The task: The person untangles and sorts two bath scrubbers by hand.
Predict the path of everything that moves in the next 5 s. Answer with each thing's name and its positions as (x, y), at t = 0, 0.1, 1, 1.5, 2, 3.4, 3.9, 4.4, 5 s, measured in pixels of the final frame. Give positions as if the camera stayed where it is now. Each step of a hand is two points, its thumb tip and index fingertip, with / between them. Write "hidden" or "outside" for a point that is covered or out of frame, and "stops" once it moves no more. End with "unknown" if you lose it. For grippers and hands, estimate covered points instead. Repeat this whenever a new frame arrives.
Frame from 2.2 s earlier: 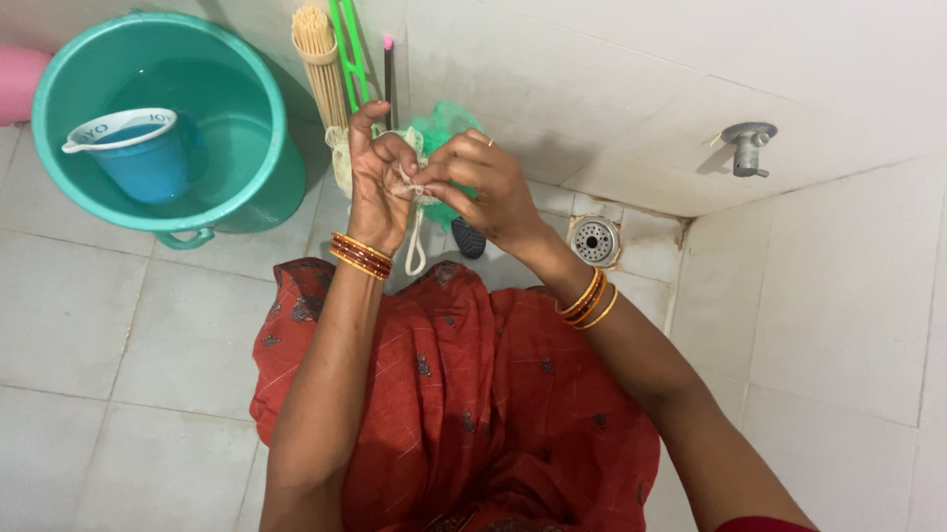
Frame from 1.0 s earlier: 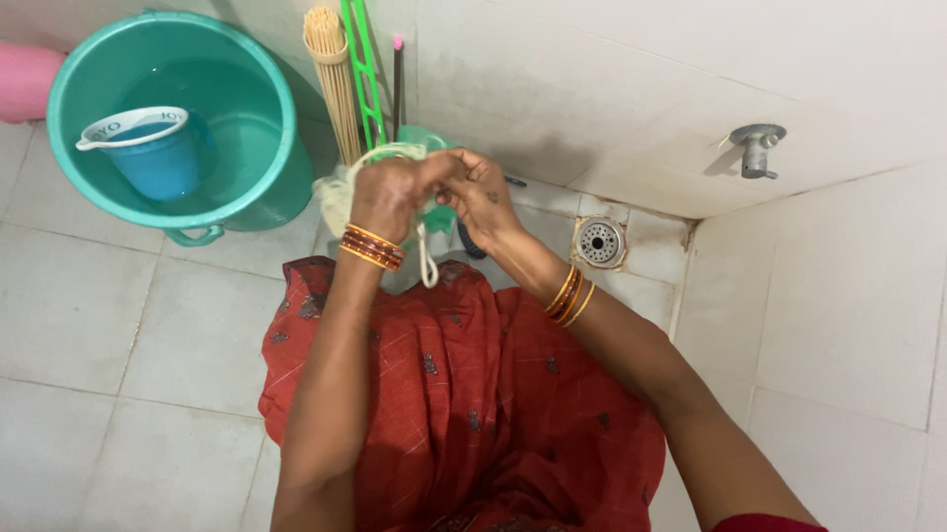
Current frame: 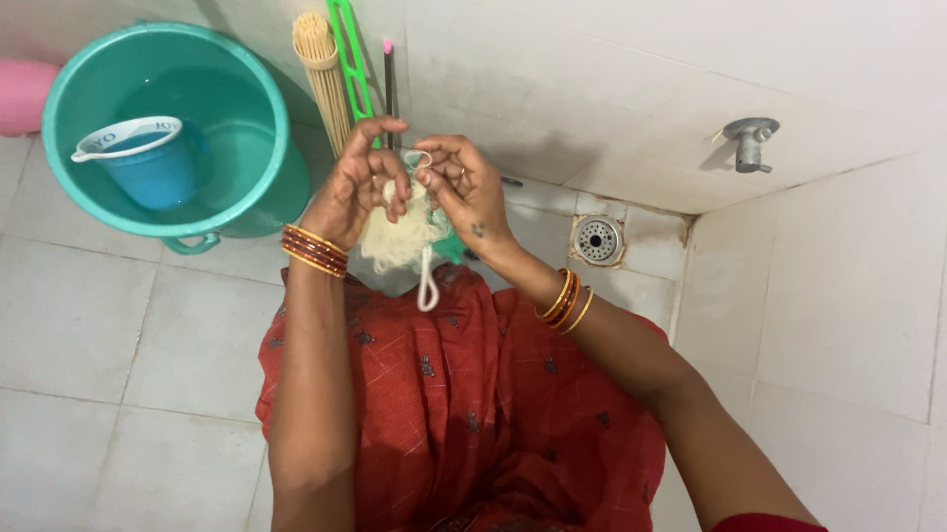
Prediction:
cream and green mesh bath scrubber bunch: (414, 229) (415, 230) (411, 195) (419, 183) (457, 212) (425, 189) (409, 187) (470, 233) (438, 250)
left hand: (336, 176)/(401, 129) (332, 170)/(400, 114) (329, 172)/(325, 107) (339, 177)/(347, 85) (348, 190)/(361, 89) (330, 170)/(332, 75) (355, 182)/(422, 100) (418, 194)/(438, 124) (379, 195)/(430, 127)
right hand: (423, 172)/(421, 145) (420, 175)/(418, 147) (416, 183)/(413, 145) (451, 147)/(445, 144) (460, 156)/(456, 154) (474, 136)/(470, 135) (445, 189)/(441, 180) (448, 165)/(447, 161) (435, 164)/(440, 154)

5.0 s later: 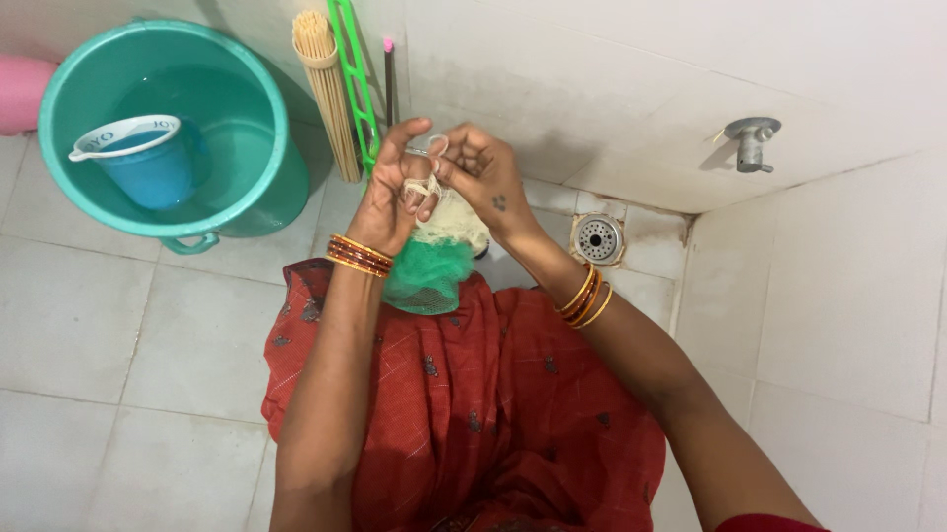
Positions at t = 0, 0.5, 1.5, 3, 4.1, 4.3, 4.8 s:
cream and green mesh bath scrubber bunch: (436, 248) (424, 231) (409, 236) (413, 177) (423, 223) (433, 224) (435, 196)
left hand: (376, 193)/(427, 123) (354, 191)/(383, 107) (343, 181)/(393, 113) (306, 170)/(324, 96) (347, 173)/(369, 89) (346, 175)/(366, 85) (331, 172)/(331, 78)
right hand: (433, 161)/(437, 151) (419, 187)/(410, 153) (426, 202)/(421, 197) (515, 101)/(523, 100) (425, 184)/(418, 168) (428, 179)/(423, 170) (462, 137)/(463, 142)

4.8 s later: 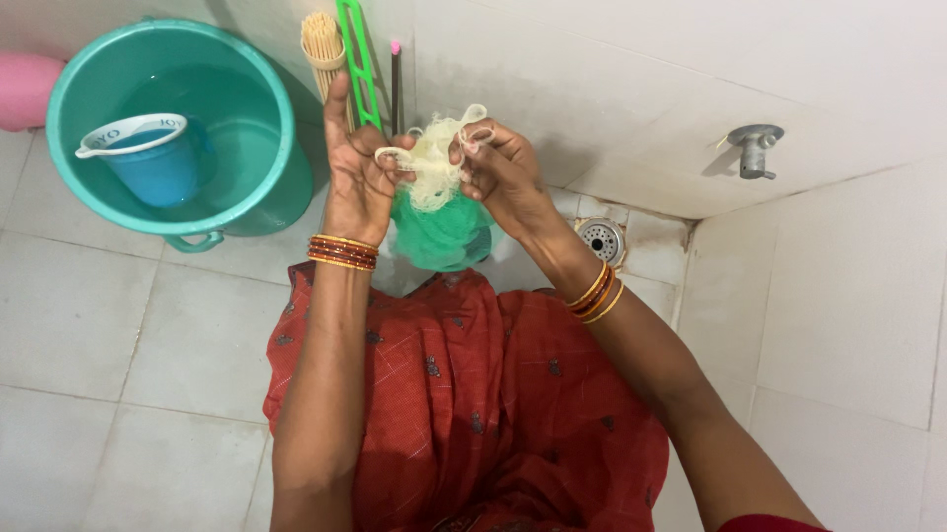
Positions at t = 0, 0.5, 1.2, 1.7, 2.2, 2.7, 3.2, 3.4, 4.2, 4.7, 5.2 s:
cream and green mesh bath scrubber bunch: (440, 199) (444, 231) (448, 230) (428, 225) (439, 241) (441, 238) (434, 239) (438, 239) stops
left hand: (339, 175)/(339, 82) (363, 176)/(394, 93) (364, 173)/(397, 94) (369, 172)/(424, 112) (434, 151)/(452, 124) (406, 150)/(426, 132) (369, 168)/(422, 120) (366, 173)/(413, 120) (348, 170)/(371, 99) (416, 157)/(440, 120) (419, 154)/(435, 118)
right hand: (467, 141)/(467, 146) (444, 164)/(438, 161) (445, 173)/(431, 168) (435, 184)/(428, 182) (430, 216)/(422, 211) (431, 210)/(421, 204) (438, 203)/(432, 195) (437, 197)/(432, 190) (434, 211)/(427, 197) (431, 219)/(422, 203) (426, 221)/(420, 206)

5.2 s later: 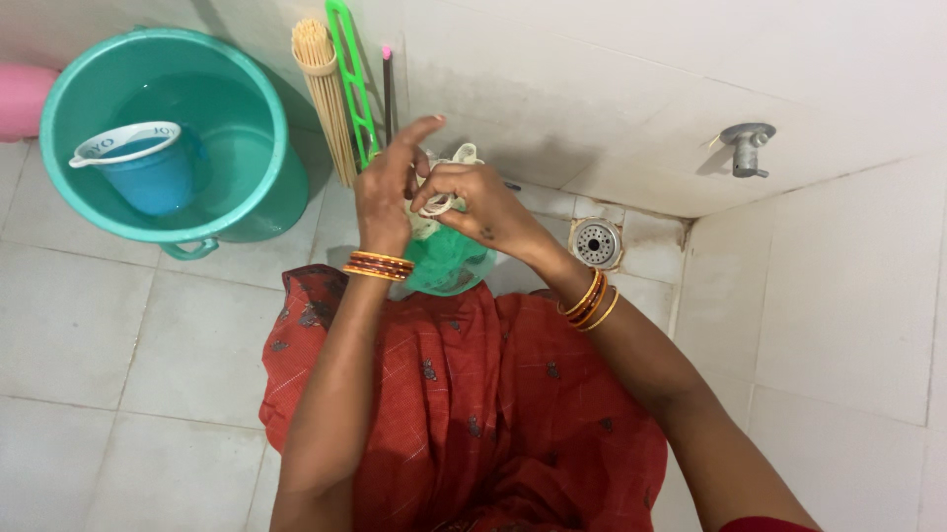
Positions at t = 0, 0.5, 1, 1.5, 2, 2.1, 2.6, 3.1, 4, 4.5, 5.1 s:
left hand: (414, 154)/(429, 117) (403, 161)/(425, 116) (358, 172)/(399, 110) (379, 172)/(400, 110) (349, 177)/(365, 95) (348, 174)/(356, 95) (365, 180)/(368, 94) (368, 183)/(372, 100) (349, 178)/(370, 116) (376, 168)/(430, 140) (377, 177)/(406, 133)
right hand: (423, 221)/(416, 206) (433, 220)/(420, 208) (438, 209)/(426, 197) (456, 198)/(434, 186) (441, 202)/(422, 190) (442, 200)/(423, 189) (448, 189)/(438, 187) (447, 172)/(445, 163) (421, 204)/(404, 166) (433, 196)/(430, 189) (422, 192)/(428, 199)

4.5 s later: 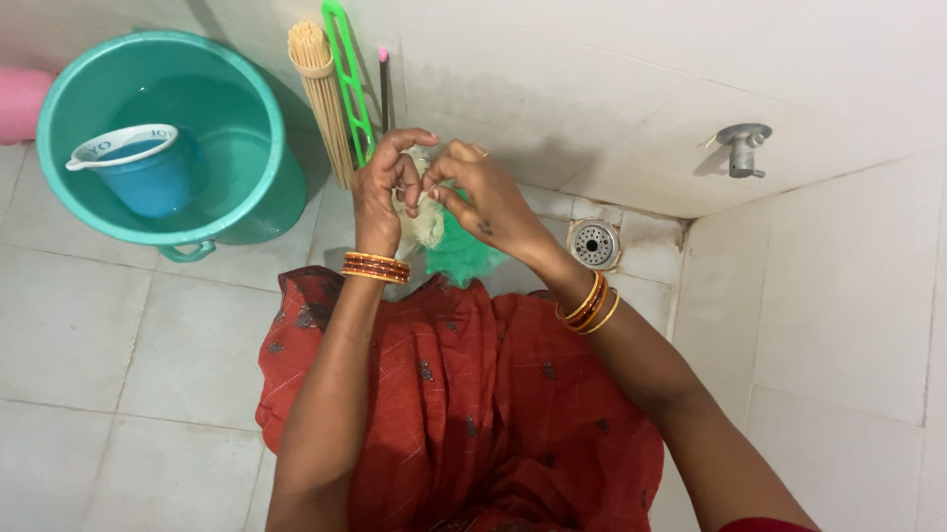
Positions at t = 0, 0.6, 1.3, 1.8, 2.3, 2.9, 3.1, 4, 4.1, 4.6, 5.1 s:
cream and green mesh bath scrubber bunch: (441, 229) (441, 239) (416, 213) (420, 204) (452, 179) (476, 125) (478, 142) (410, 174) (399, 174) (395, 167) (401, 174)
left hand: (377, 166)/(432, 138) (378, 176)/(408, 131) (334, 145)/(351, 115) (353, 180)/(376, 105) (417, 149)/(428, 126) (433, 179)/(460, 146) (430, 174)/(428, 127) (322, 136)/(348, 115) (316, 134)/(333, 112) (313, 138)/(333, 116) (307, 139)/(325, 124)
right hand: (434, 194)/(432, 187) (424, 190)/(429, 197) (444, 158)/(433, 149) (426, 191)/(412, 155) (485, 123)/(473, 126) (509, 119)/(514, 99) (480, 129)/(477, 112) (430, 179)/(441, 120) (428, 174)/(434, 121) (441, 176)/(453, 170) (479, 143)/(460, 134)

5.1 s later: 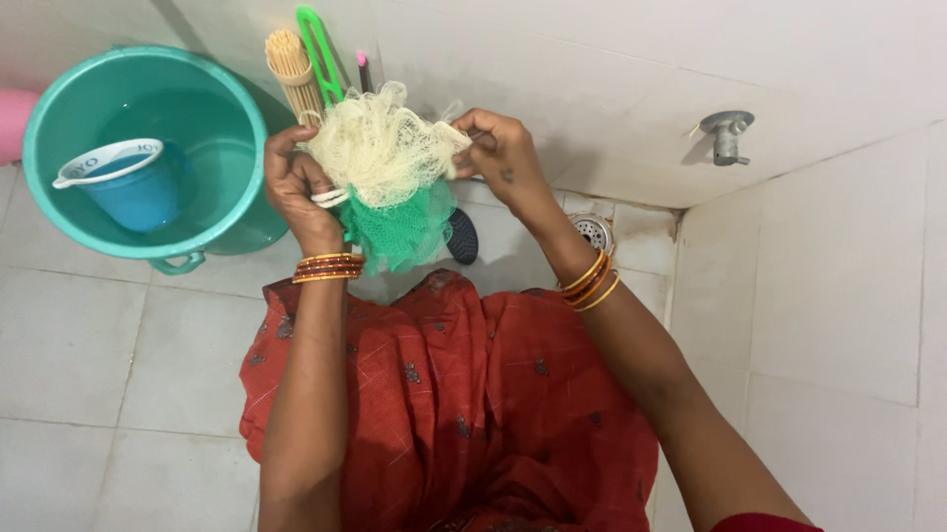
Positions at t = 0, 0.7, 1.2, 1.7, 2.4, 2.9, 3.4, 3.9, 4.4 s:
cream and green mesh bath scrubber bunch: (389, 177) (394, 182) (380, 185) (379, 204) (363, 217) (384, 212) (389, 226) (444, 127) (426, 100)
left hand: (294, 147)/(311, 131) (300, 143)/(308, 131) (295, 144)/(304, 132) (285, 149)/(298, 140) (253, 137)/(341, 112) (299, 149)/(299, 132) (335, 155)/(344, 156) (389, 154)/(413, 137) (377, 179)/(410, 135)
right hand: (465, 144)/(446, 136) (439, 168)/(429, 137) (464, 144)/(452, 109) (420, 232)/(402, 190) (456, 139)/(448, 130) (488, 115)/(468, 90) (397, 261)/(376, 144) (456, 143)/(469, 129) (461, 143)/(437, 122)

